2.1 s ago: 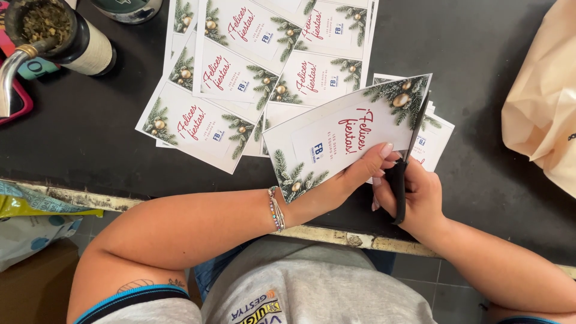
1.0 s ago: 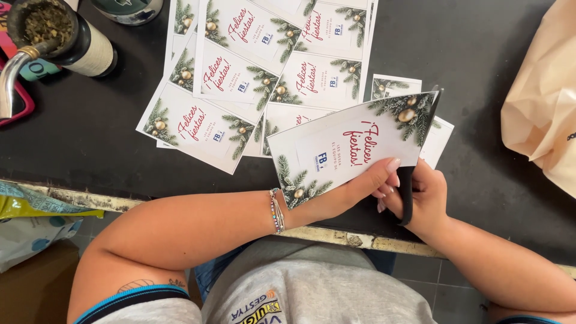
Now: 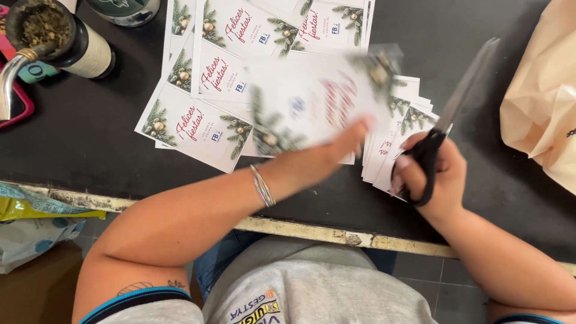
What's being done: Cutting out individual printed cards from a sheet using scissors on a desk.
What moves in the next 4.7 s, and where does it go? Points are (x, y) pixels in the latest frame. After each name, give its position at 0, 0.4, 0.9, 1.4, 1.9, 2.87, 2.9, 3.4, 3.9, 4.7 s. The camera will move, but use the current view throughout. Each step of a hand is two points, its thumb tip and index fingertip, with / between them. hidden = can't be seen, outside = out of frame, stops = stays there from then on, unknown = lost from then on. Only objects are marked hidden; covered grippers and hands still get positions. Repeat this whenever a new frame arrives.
black-handled scissors: (440, 129) (436, 126) (411, 138) (408, 142) (402, 147) stops
printed Felices fiestas greeting card: (322, 103) (331, 38) (373, 59) (363, 52) (371, 66) (373, 66) stops
left hand: (367, 112)/(354, 91) (352, 91)/(333, 56) (361, 113)/(315, 16) (367, 112)/(363, 93) (369, 123)/(372, 101) (370, 124)/(376, 101) (370, 125)/(376, 101) (370, 125)/(376, 100) (371, 126)/(376, 89) (374, 128)/(372, 72)
right hand: (397, 156)/(404, 150) (402, 156)/(408, 147) (390, 174)/(387, 155) (388, 179)/(385, 159) (378, 181)/(379, 161) (378, 176)/(379, 164) (378, 176)/(379, 165) (376, 174)/(380, 166) (376, 174)/(381, 167) (378, 175)/(383, 171)

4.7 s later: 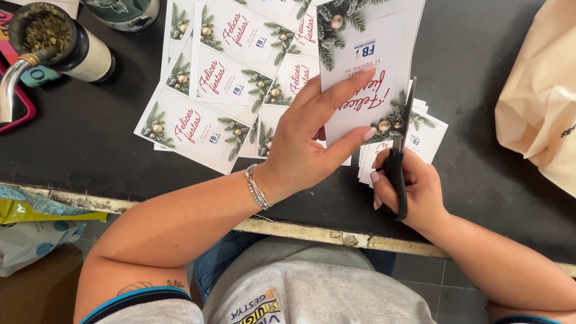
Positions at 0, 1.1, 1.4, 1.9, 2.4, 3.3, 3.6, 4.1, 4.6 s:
black-handled scissors: (400, 148) (400, 147) (400, 147) (411, 151) (411, 151) (417, 154) (425, 150) stops
printed Felices fiestas greeting card: (367, 71) (368, 71) (367, 70) (380, 90) (381, 90) (389, 100) (394, 113) stops
left hand: (368, 128)/(365, 73) (368, 130)/(367, 74) (369, 129)/(365, 74) (374, 147)/(379, 92) (374, 146)/(381, 94) (376, 157)/(387, 103) (382, 166)/(394, 116) stops
right hand: (374, 175)/(379, 171) (375, 174)/(380, 172) (377, 174)/(380, 172) (380, 172)/(384, 169) (380, 170)/(385, 168) (383, 171)/(390, 169) (387, 174)/(399, 177) stops

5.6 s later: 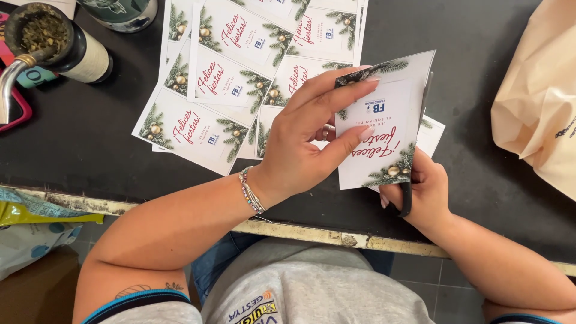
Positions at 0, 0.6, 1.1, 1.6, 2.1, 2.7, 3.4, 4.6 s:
black-handled scissors: (414, 153) (419, 151) (430, 146) (430, 147) (429, 147) (454, 126) (515, 79) (499, 85)
printed Felices fiestas greeting card: (379, 124) (382, 129) (389, 147) (389, 148) (388, 148) (373, 113) (415, 135) (388, 131)
left hand: (364, 128)/(369, 88) (363, 128)/(370, 88) (371, 144)/(384, 108) (373, 145)/(385, 109) (370, 145)/(384, 109) (359, 117)/(334, 59) (379, 158)/(377, 139) (368, 125)/(358, 116)
right hand: (381, 179)/(382, 165) (389, 186)/(390, 175) (386, 179)/(395, 157) (383, 176)/(391, 154) (381, 174)/(391, 155) (417, 151)/(418, 142) (456, 107)/(479, 93) (437, 118)/(461, 100)

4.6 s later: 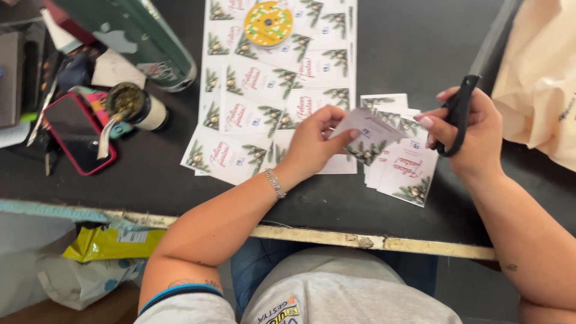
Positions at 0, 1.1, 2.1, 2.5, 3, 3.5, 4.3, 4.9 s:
black-handled scissors: (470, 84) (444, 97) (334, 12) outside (362, 38) (429, 104) (513, 71) (450, 110)
printed Felices fiestas greeting card: (371, 133) (291, 79) (288, 70) (286, 70) (282, 71) (277, 67) stops
printed Felices fiestas greeting card: (408, 167) (408, 167) (408, 167) (408, 167) (408, 167) (408, 167) (412, 117) (368, 125)
yellow ribbon spool: (268, 24) (268, 24) (268, 24) (258, 17) (274, 34) stops
left hand: (357, 132)/(351, 127) (276, 89)/(271, 70) (289, 92)/(263, 63) (287, 90)/(262, 60) (284, 80)/(260, 58) (386, 190)/(392, 138) (382, 153)/(380, 111) (378, 158)/(378, 150)
right hand: (422, 119)/(443, 102) (405, 124)/(419, 114) (308, 54)/(331, 12) (253, 34)/outside (340, 69)/(357, 42) (417, 152)/(442, 101) (445, 102)/(472, 84) (391, 135)/(423, 112)

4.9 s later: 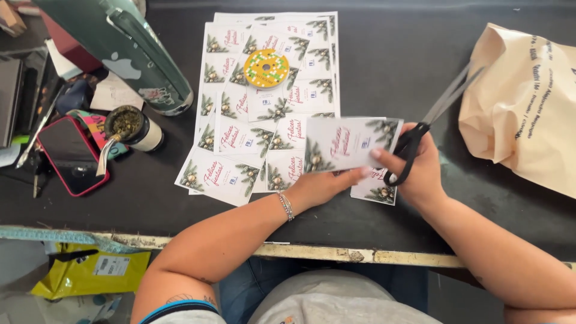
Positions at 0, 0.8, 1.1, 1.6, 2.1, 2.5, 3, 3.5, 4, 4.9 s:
black-handled scissors: (421, 129) (366, 162) stops
printed Felices fiestas greeting card: (352, 145) (309, 134) (314, 143) stops
left hand: (362, 172)/(362, 166) (335, 141)/(347, 145) (335, 138)/(348, 136) (343, 139)/(354, 138) (347, 143)/(355, 145) (342, 141)/(352, 143) (346, 146)/(350, 150) (345, 147)/(351, 151) (345, 145)/(349, 150) (346, 150)/(352, 154)
right hand: (372, 152)/(399, 132) (348, 193)/(352, 176) (347, 191)/(349, 173) (350, 194)/(350, 170) (351, 188)/(350, 172) (348, 184)/(350, 176) (350, 185)/(352, 181) (352, 186)/(353, 183) (349, 183)/(350, 182) (347, 182)/(351, 183)

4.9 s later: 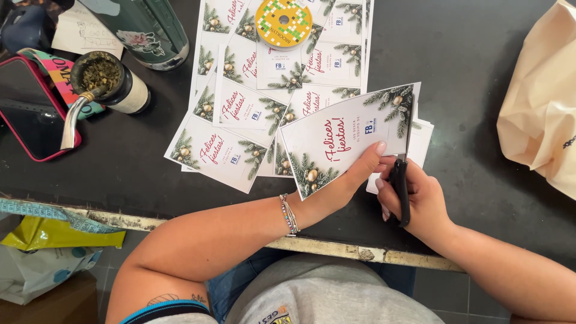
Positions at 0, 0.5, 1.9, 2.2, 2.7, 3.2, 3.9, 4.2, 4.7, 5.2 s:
black-handled scissors: (402, 159) (412, 163) (432, 141) (423, 141) (415, 141) (407, 149) (411, 149) (406, 152) stops
printed Felices fiestas greeting card: (347, 136) (356, 146) (362, 98) (360, 73) (350, 61) (357, 68) (366, 75) stops
left hand: (392, 148)/(393, 151) (403, 162)/(408, 165) (371, 129)/(362, 117) (371, 119)/(305, 58) (341, 88)/(293, 33) (371, 121)/(359, 74) (372, 127)/(366, 85) stops
right hand: (377, 181)/(381, 181) (382, 184)/(387, 185) (406, 169)/(412, 159) (400, 173)/(407, 163) (398, 174)/(401, 164) (391, 183)/(390, 166) (394, 184)/(394, 167) (391, 187)/(390, 170) stops

